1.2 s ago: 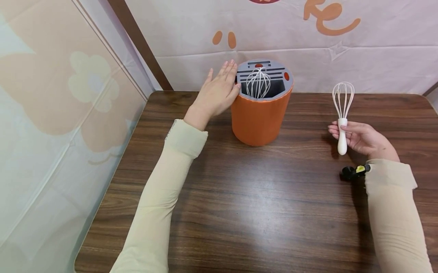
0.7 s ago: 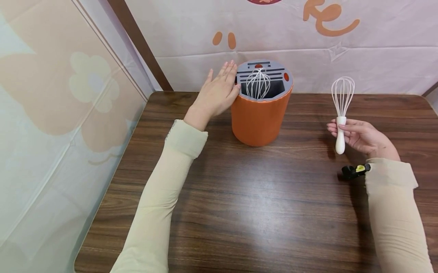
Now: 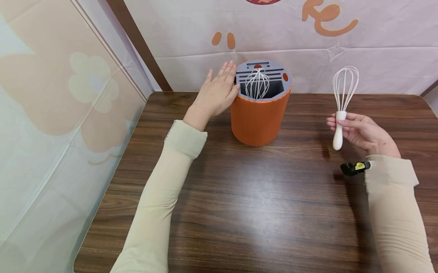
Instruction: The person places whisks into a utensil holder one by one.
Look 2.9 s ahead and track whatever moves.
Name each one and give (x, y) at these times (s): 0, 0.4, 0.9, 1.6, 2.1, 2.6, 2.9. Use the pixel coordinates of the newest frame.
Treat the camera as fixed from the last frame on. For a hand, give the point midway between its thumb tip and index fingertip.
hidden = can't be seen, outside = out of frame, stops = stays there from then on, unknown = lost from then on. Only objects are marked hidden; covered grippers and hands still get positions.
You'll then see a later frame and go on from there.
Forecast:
white whisk: (342, 109) (342, 106) (341, 103) (339, 97) (338, 89) (337, 82) (335, 77)
right hand: (326, 118) (326, 116) (324, 114) (322, 110) (321, 105) (318, 100) (316, 96)

